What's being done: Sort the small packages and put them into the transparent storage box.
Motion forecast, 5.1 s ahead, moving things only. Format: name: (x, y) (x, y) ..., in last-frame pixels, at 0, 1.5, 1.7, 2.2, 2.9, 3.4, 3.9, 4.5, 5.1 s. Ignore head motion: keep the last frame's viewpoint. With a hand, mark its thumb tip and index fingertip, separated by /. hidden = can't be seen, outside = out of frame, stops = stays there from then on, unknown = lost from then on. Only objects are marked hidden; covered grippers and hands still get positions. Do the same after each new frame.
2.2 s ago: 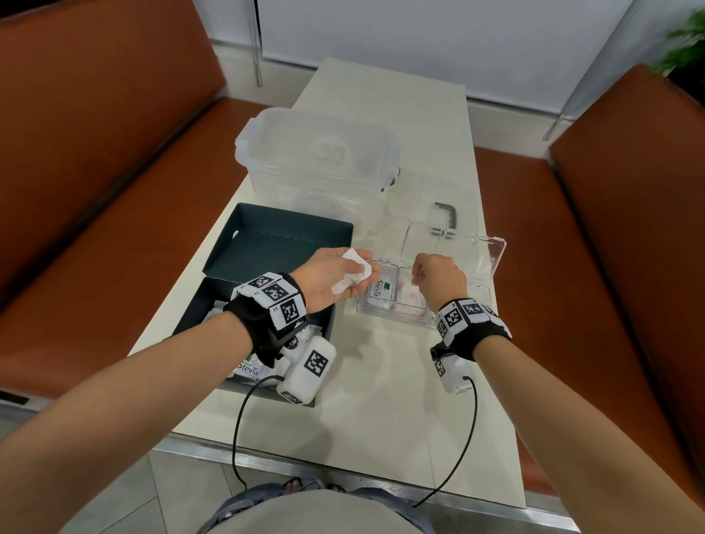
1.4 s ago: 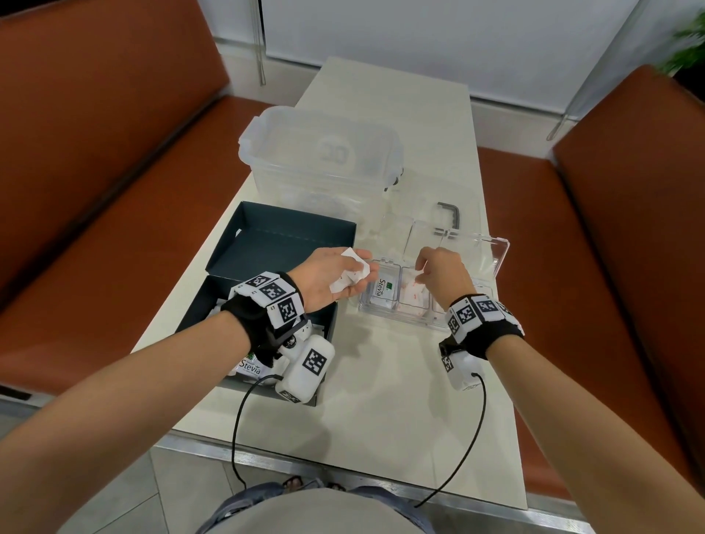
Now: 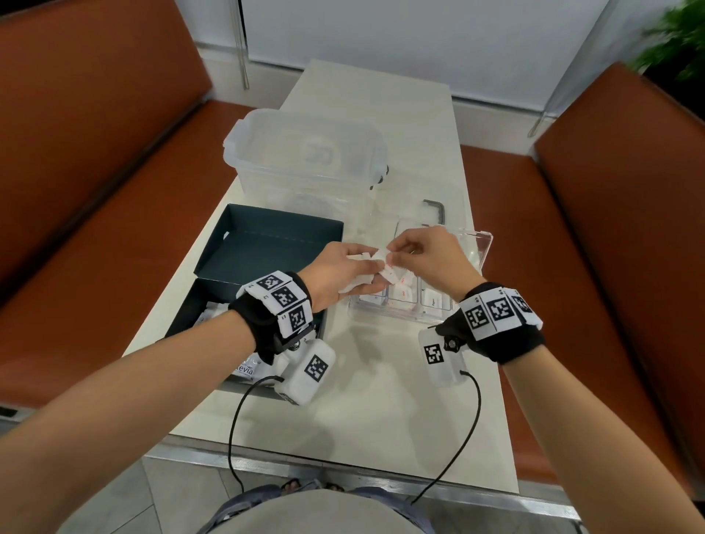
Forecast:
bunch of small white packets: (363, 275) (342, 277) (338, 277) (343, 265) (395, 248) hidden hidden hidden hidden
white packet with red print: (388, 268) (400, 290) (399, 294) (399, 297) (402, 287) stops
left hand: (382, 265)/(385, 259) (358, 252)/(368, 258) (355, 251)/(365, 257) (360, 237)/(369, 245) (395, 206)/(410, 236) (423, 267)/(431, 271) (403, 278)/(409, 279) (382, 289)/(389, 292) (295, 283)/(295, 275)
right hand: (388, 256)/(386, 250) (399, 292)/(396, 277) (392, 282)/(400, 277) (393, 292)/(401, 282) (391, 247)/(401, 237) (481, 290)/(488, 276) (468, 297)/(464, 286) (467, 306)/(457, 298) (313, 286)/(304, 284)

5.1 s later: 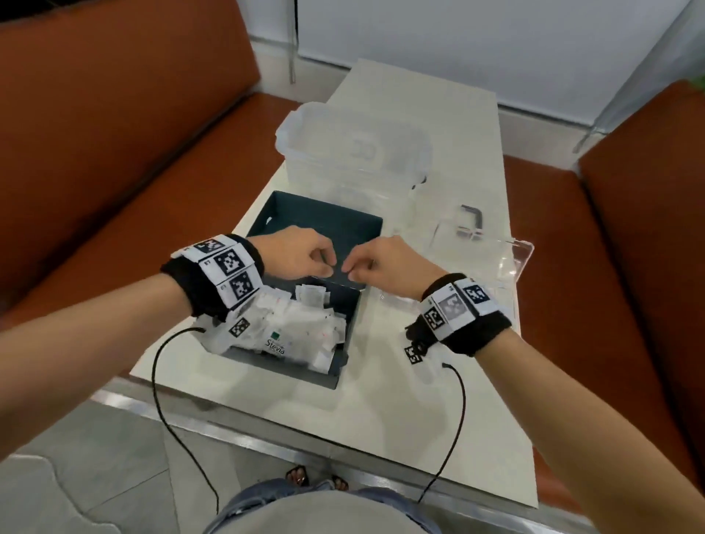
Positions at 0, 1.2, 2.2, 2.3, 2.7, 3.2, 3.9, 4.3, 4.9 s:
bunch of small white packets: hidden hidden (243, 254) (257, 247) (336, 255) (354, 254) (393, 231) (397, 225) (382, 228)
white and green Stevia packet: hidden hidden (309, 274) (323, 250) (355, 229) (379, 234) (437, 234) (435, 241) (409, 272)
left hand: (335, 270)/(334, 263) (272, 336)/(279, 326) (260, 259)/(275, 263) (278, 251)/(290, 249) (339, 202)/(372, 227) (378, 237)/(380, 233) (426, 225)/(420, 224) (423, 216)/(418, 219) (404, 216)/(402, 218)
right hand: (352, 275)/(343, 273) (296, 352)/(289, 335) (303, 283)/(315, 281) (315, 259)/(320, 253) (349, 234)/(351, 229) (395, 238)/(401, 235) (442, 241)/(445, 236) (442, 236)/(441, 232) (416, 263)/(413, 264)

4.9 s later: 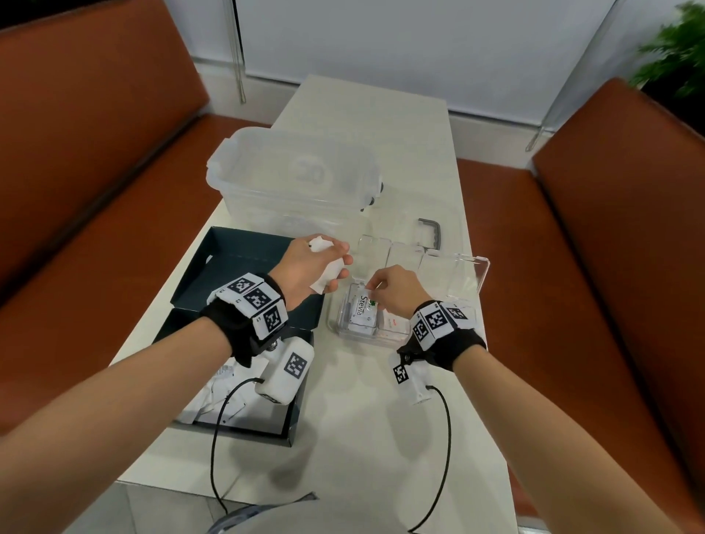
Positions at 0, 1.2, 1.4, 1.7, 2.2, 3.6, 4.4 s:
bunch of small white packets: (326, 262) (360, 275) (377, 275) (385, 270) (434, 260) (417, 272) (414, 275)
small white packet: hidden hidden hidden (426, 268) (475, 283) (463, 321) (458, 337)
left hand: (348, 247)/(346, 249) (377, 272)/(382, 264) (407, 286)/(406, 274) (412, 268)/(409, 259) (457, 276)/(450, 272) (437, 288)/(434, 285) (433, 291)/(431, 289)
right hand: (371, 292)/(369, 292) (386, 245)/(382, 234) (390, 265)/(389, 250) (438, 273)/(434, 260) (477, 282)/(475, 281) (463, 308)/(470, 306) (445, 344)/(444, 323)

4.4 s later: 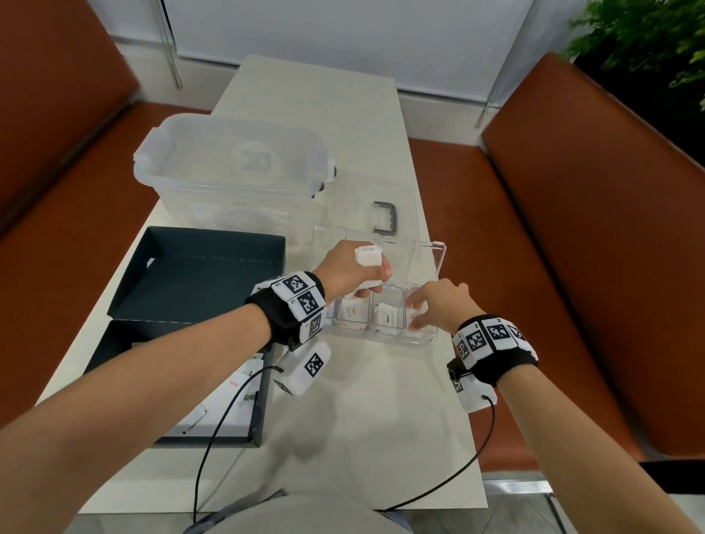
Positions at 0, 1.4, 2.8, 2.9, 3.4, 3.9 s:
small white packet: hidden hidden (408, 281) (432, 292) (420, 309) (417, 318)
right hand: (406, 324)/(405, 304) (420, 289)/(411, 295) (406, 270)/(404, 262) (429, 273)/(427, 273) (426, 312)/(426, 306) (417, 323)/(412, 313)

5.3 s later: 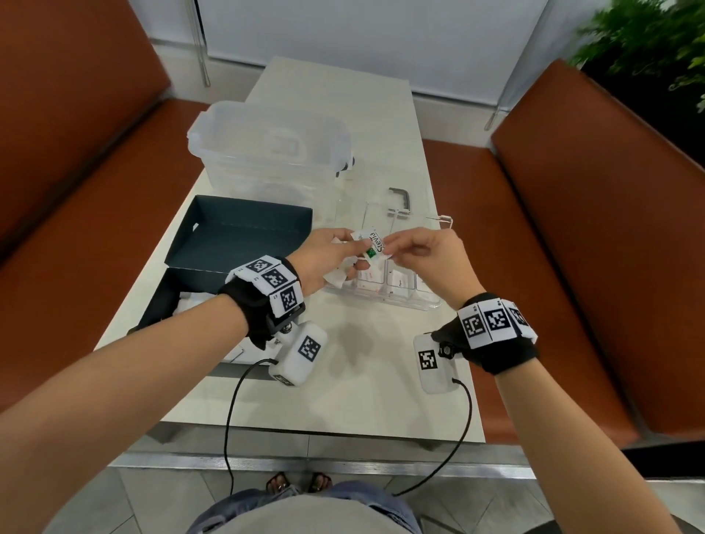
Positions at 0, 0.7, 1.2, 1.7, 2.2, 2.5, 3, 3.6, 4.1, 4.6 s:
bunch of small white packets: (338, 272) (311, 231) (283, 244) (297, 236) (369, 209) (417, 234) hidden hidden hidden hidden
white and green Stevia packet: (373, 247) (355, 241) (341, 264) stops
left hand: (368, 243)/(364, 249) (333, 219)/(333, 221) (307, 221)/(310, 224) (296, 219)/(301, 198) (367, 215)/(368, 218) (419, 244)/(413, 237) (402, 274)/(400, 269) (391, 282)/(392, 279) (378, 260)/(381, 257) (237, 255)/(238, 256)
right hand: (397, 257)/(386, 250) (364, 233)/(361, 224) (353, 251)/(347, 250) (322, 215)/(320, 223) (376, 212)/(382, 218) (423, 235)/(424, 226) (439, 268)/(437, 268) (430, 289)/(425, 275) (415, 240)/(409, 242) (267, 252)/(261, 257)

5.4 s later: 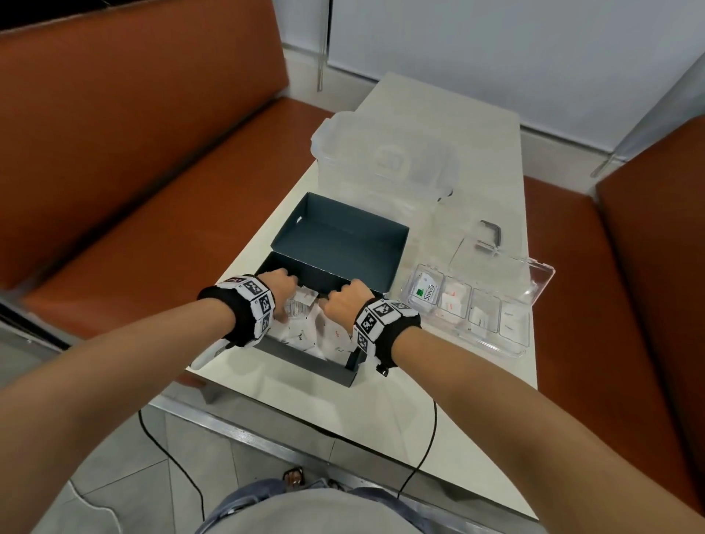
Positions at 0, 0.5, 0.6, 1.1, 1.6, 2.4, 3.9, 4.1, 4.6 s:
bunch of small white packets: hidden hidden hidden (311, 260) (333, 258) (333, 263) (417, 267) (417, 270) (394, 244)
left hand: (291, 319)/(290, 284) (289, 319)/(288, 294) (285, 321)/(285, 302) (320, 276)/(305, 280) (346, 254)/(346, 260) (347, 261)/(356, 256) (433, 255)/(429, 266) (434, 262)/(425, 266) (406, 240)/(399, 239)
right hand: (338, 304)/(328, 301) (350, 315)/(344, 316) (350, 315)/(343, 314) (364, 273)/(358, 263) (381, 257)/(364, 258) (348, 259)/(351, 248) (447, 267)/(455, 255) (442, 254)/(452, 238) (455, 245)/(451, 247)

